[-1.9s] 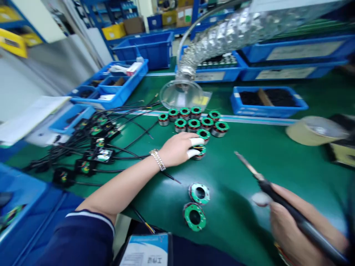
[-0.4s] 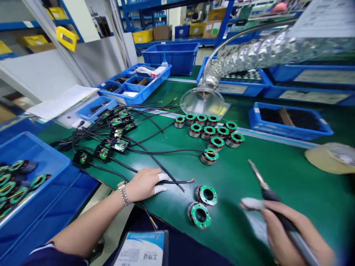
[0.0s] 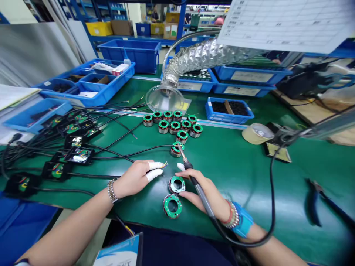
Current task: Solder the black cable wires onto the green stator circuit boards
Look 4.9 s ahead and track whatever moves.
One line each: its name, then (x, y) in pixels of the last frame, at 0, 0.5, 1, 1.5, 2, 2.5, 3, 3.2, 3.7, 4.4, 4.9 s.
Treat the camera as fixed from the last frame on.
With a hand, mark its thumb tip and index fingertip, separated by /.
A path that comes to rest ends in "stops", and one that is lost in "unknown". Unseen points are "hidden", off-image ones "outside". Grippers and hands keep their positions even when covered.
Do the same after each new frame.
soldering iron: (198, 188) (205, 180) (208, 177) (206, 183) (212, 189) (246, 204) (243, 203) (243, 205) (247, 203) (247, 200) (246, 193)
round stator with green circuit board: (177, 185) (179, 177) stops
black cable with control box: (97, 177) (113, 172) (112, 173) (119, 173) (127, 170) (128, 168) (129, 168) (130, 168) (130, 167) (126, 169) (128, 169)
left hand: (161, 172)/(167, 166) (177, 174)/(183, 174) (178, 172)/(182, 173) (178, 169)/(178, 170) (180, 174)/(179, 175) (179, 173)/(178, 175) (179, 173)/(179, 174) (179, 173)/(179, 174) (180, 173)/(178, 176) (179, 174)/(182, 171) (180, 172)/(180, 173)
right hand: (182, 192)/(182, 176) (185, 173)/(185, 163) (186, 169)/(190, 158) (187, 174)/(190, 162) (190, 179)/(192, 168) (219, 192)/(211, 187) (216, 193)/(209, 186) (216, 194)/(208, 187) (222, 192)/(217, 181) (224, 188)/(218, 175) (219, 185)/(212, 182)

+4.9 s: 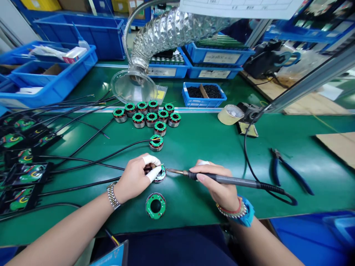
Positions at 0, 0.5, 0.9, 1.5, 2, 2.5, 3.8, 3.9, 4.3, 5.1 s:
soldering iron: (222, 179) (224, 178) (223, 183) (222, 190) (222, 185) (175, 180) (226, 208) (226, 214) (230, 212) (180, 212)
round stator with green circuit board: (159, 174) (159, 174) (159, 174) (159, 174) (159, 174) (160, 173) (165, 163) stops
black cable with control box: (83, 186) (84, 184) (84, 184) (85, 184) (85, 184) (86, 183) (86, 184) (85, 184) (86, 184) (98, 185)
left hand: (159, 168)/(159, 170) (159, 170)/(159, 173) (158, 171)/(159, 176) (159, 172)/(160, 175) (157, 172)/(159, 175) (157, 171)/(159, 175) (159, 174)/(160, 177) (159, 174)/(160, 177) (161, 174)/(160, 177) (113, 230)/(122, 230)
right hand: (197, 175)/(191, 174) (202, 176)/(196, 174) (198, 180)/(190, 177) (196, 185)/(187, 181) (203, 180)/(197, 170) (158, 181)/(158, 163) (196, 195)/(186, 189) (196, 197)/(185, 192) (200, 197)/(192, 188) (164, 217)/(159, 196)

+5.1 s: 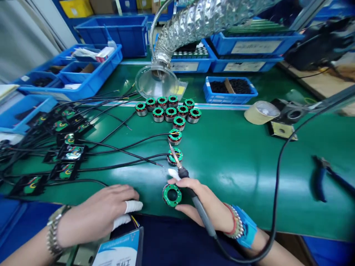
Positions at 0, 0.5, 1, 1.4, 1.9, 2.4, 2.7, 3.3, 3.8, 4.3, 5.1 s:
soldering iron: (197, 203) (202, 189) (201, 192) (200, 190) (205, 195) (215, 199) (216, 194) (243, 206) (265, 222) (261, 220) (263, 226)
round stator with green circuit board: (172, 195) (178, 182) (177, 183) (176, 181) (179, 184) stops
black cable with control box: (92, 180) (91, 188) (86, 187) (104, 178) (110, 185) (111, 185) (114, 182) (117, 180) (117, 182) (118, 182) (120, 181)
left hand: (134, 207)/(141, 209) (156, 176)/(162, 169) (149, 182)/(156, 174) (169, 174)/(173, 172) (176, 189)/(179, 183) (182, 184)/(187, 182) (181, 185)/(183, 187) (179, 177)/(180, 180) stops
right hand: (180, 206)/(177, 185) (181, 190)/(187, 172) (181, 190)/(186, 172) (182, 191)/(188, 172) (183, 190)/(186, 180) (188, 183)/(192, 174) (187, 183)/(191, 172) (212, 187)/(209, 179) (227, 204)/(217, 197) (226, 204)/(215, 197) (229, 207)/(217, 201)

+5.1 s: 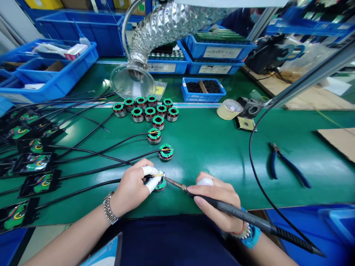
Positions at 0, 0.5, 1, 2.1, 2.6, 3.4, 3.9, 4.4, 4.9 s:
soldering iron: (225, 208) (191, 192) (185, 191) (212, 201) (224, 203) (228, 206) (176, 193) (219, 214) (226, 216)
right hand: (199, 196)/(188, 193) (169, 190)/(168, 172) (161, 189)/(162, 171) (183, 185)/(179, 176) (198, 195)/(188, 191) (204, 196)/(196, 188) (155, 188)/(156, 170) (194, 198)/(186, 189) (200, 204)/(189, 198)

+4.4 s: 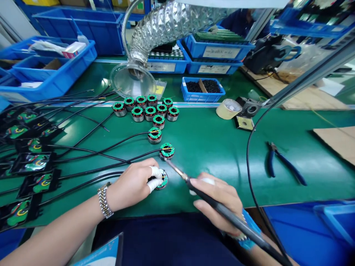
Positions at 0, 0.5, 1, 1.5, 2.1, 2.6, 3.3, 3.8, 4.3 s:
soldering iron: (222, 211) (228, 213) (227, 212) (227, 211) (270, 179) (255, 130) (262, 110) stops
round stator with green circuit board: (167, 151) (167, 151) (167, 151) (167, 151) (167, 151) (167, 151) (167, 151) (165, 159) (162, 159)
right hand: (196, 196)/(189, 187) (201, 202)/(191, 196) (201, 202)/(189, 196) (202, 203)/(191, 197) (239, 164)/(234, 157) (238, 118)/(239, 112) (218, 118)/(216, 120) (167, 166)/(162, 151) (166, 163)/(162, 147)

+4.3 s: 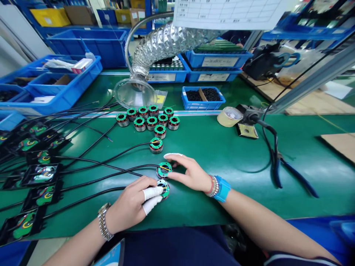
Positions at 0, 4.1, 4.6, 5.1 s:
right hand: (169, 174)/(164, 158) outside outside (57, 136)/(57, 126)

